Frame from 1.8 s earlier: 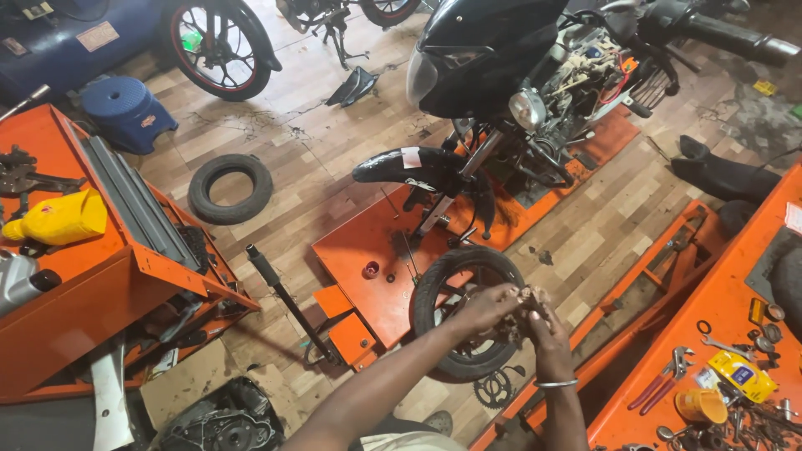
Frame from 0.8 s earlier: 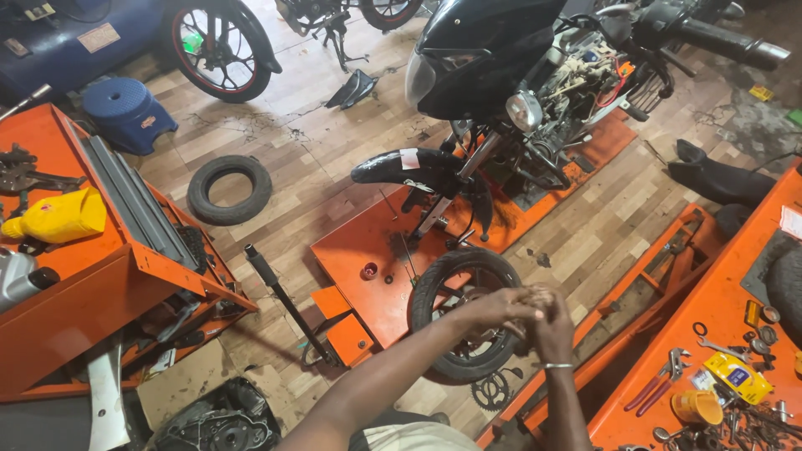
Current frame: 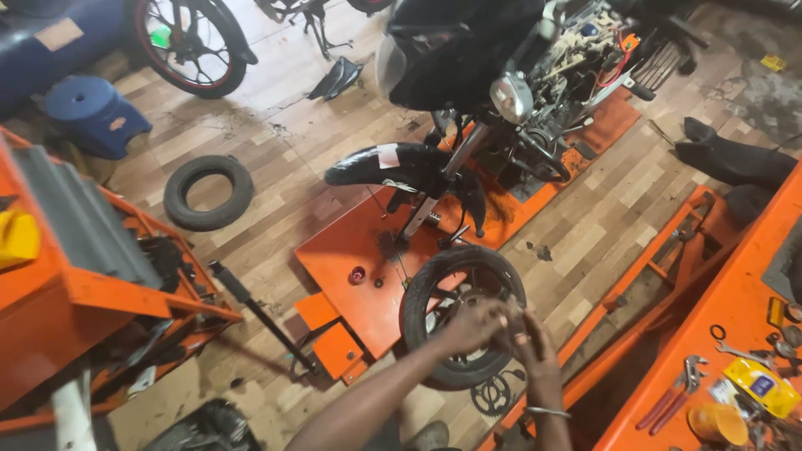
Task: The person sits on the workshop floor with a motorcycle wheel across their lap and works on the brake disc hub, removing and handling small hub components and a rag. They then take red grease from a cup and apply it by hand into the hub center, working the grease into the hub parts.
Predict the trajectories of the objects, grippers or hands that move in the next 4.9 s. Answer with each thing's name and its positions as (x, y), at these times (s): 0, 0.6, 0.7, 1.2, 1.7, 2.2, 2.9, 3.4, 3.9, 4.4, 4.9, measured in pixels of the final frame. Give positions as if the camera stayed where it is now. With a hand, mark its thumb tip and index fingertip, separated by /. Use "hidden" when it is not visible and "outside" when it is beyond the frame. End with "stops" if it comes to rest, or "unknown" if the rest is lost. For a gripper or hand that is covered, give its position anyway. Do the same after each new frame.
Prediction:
dirty cloth rag: (505, 328) (460, 300) (463, 303) (459, 285) (462, 280) (465, 291) (459, 277) (462, 279) (461, 285) (469, 280) (392, 267)
motorcycle wheel with brake disc: (462, 316) (462, 316) (462, 316) (445, 257) (452, 257) (450, 262) (448, 261) (450, 263) (452, 262) (450, 259) (418, 280)
left hand: (502, 318)/(506, 308) (459, 304)/(465, 295) (451, 288)/(455, 281) (426, 249)/(408, 234) (424, 251)/(409, 236) (423, 249)/(407, 235) (423, 249)/(407, 234) (424, 249)/(409, 234) (425, 249)/(410, 235) (435, 247)/(414, 231) (397, 271)/(390, 265)
right hand: (526, 333)/(529, 312) (471, 305)/(472, 302) (475, 305)/(477, 302) (466, 290)/(466, 285) (464, 290)/(465, 284) (472, 287)/(477, 290) (465, 293)/(463, 283) (465, 285)/(471, 283) (464, 289)/(466, 282) (477, 283)/(481, 279) (414, 276)/(412, 269)

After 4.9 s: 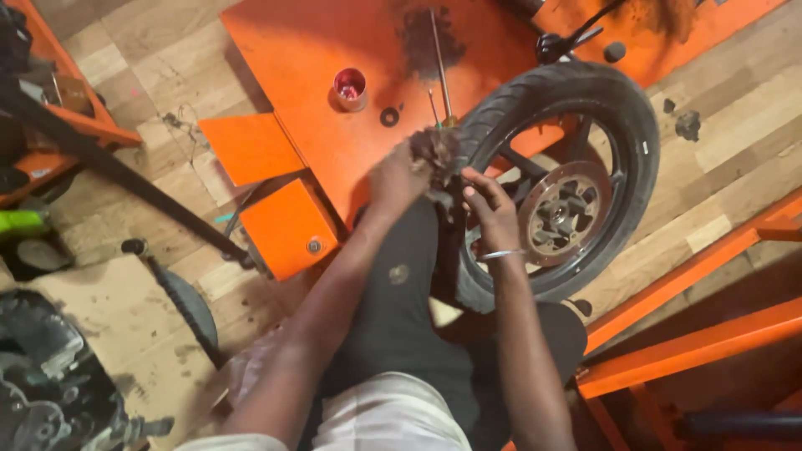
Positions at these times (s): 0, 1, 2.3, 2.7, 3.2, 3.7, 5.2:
dirty cloth rag: (435, 160) (384, 178) stops
cup of red grease: (350, 89) (475, 206) (481, 200) (481, 195) (491, 217) (493, 223) (485, 191)
left hand: (430, 167)/(419, 151) (455, 214)/(488, 179) (463, 210)/(486, 175) (461, 207)/(485, 170) (470, 224)/(499, 193) (467, 227)/(503, 209) (463, 198)/(488, 167)
right hand: (473, 191)/(470, 173) (456, 235)/(475, 203) (489, 242)/(499, 230) (475, 249)/(491, 228) (462, 261)/(492, 223) (474, 257)/(472, 226) (492, 254)/(504, 227)

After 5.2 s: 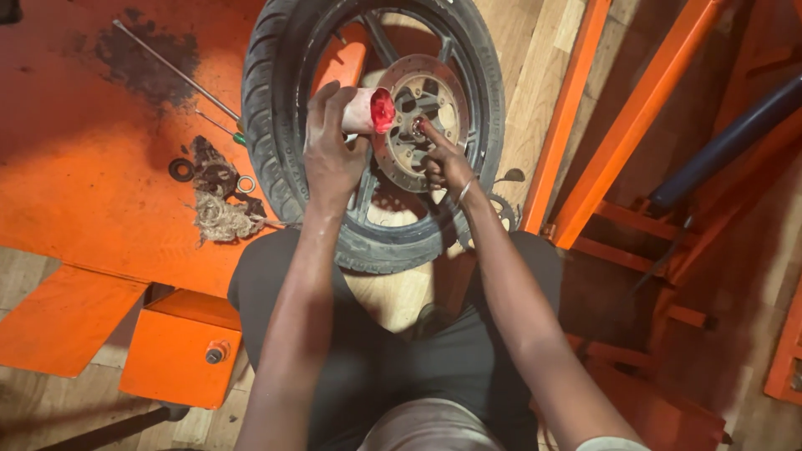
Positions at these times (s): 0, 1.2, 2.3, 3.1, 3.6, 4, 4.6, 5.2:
right hand: (434, 154)/(425, 123) (425, 148)/(417, 132) (441, 148)/(420, 117) (424, 145)/(420, 120) (416, 141)/(424, 113) (423, 142)/(419, 114) (434, 149)/(418, 116) (436, 141)/(419, 118)

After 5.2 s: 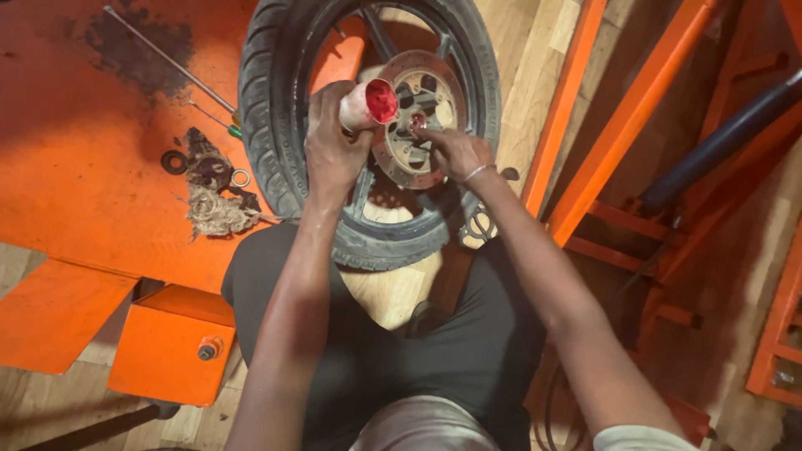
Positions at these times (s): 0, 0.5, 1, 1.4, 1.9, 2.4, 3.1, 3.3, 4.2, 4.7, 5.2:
dirty cloth rag: (217, 190) (217, 190) (217, 190) (217, 190) (217, 190) (217, 190) (217, 190) (217, 190) (217, 190) (217, 190) (230, 177)
cup of red grease: (370, 105) (375, 112) (385, 113) (374, 106) (375, 106) (376, 106) (372, 107) (374, 107) (370, 108) (125, 121) (131, 201)
left hand: (369, 129)/(350, 86) (360, 134)/(356, 87) (363, 139)/(373, 93) (360, 134)/(359, 85) (362, 131)/(357, 83) (365, 131)/(357, 85) (361, 134)/(354, 86) (363, 134)/(355, 87) (360, 131)/(350, 85) (174, 128)/(106, 128) (238, 189)/(197, 166)
right hand: (434, 147)/(418, 123) (428, 141)/(418, 125) (388, 169)/(385, 134) (449, 144)/(438, 128) (439, 155)/(425, 119) (434, 181)/(429, 128) (430, 144)/(416, 133) (430, 145)/(420, 134) (445, 158)/(422, 127) (452, 124)/(434, 103) (520, 127)/(424, 119)

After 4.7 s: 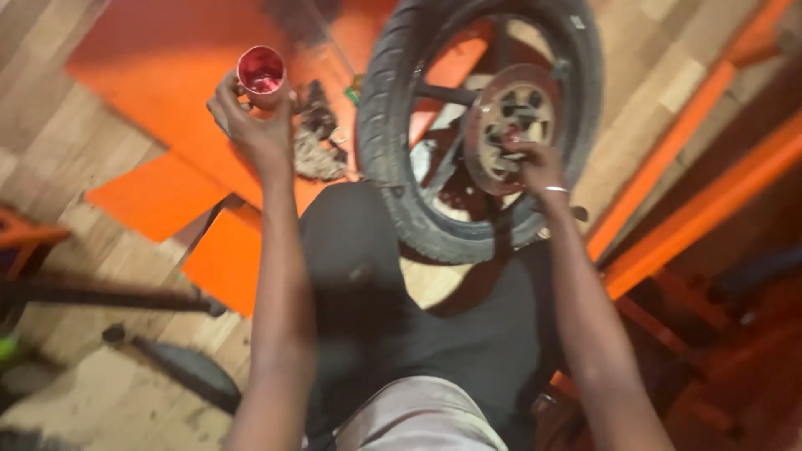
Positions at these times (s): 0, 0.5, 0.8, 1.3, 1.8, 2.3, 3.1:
dirty cloth rag: (318, 138) (321, 148) (369, 184) (460, 318) (457, 285) (465, 260) (307, 191)
cup of red grease: (262, 76) (241, 142) stops
left hand: (293, 94)/(244, 78) (318, 161)/(293, 131) (361, 172)/(342, 162) (476, 304)/(452, 312) (439, 268)/(443, 237) (349, 155)/(341, 144) (261, 250)/(262, 244)
right hand: (522, 164)/(512, 140) (595, 184)/(506, 151) (610, 215)/(508, 169) (440, 377)/(451, 347) (457, 294)/(451, 274) (464, 268)/(460, 244) (319, 124)/(322, 119)

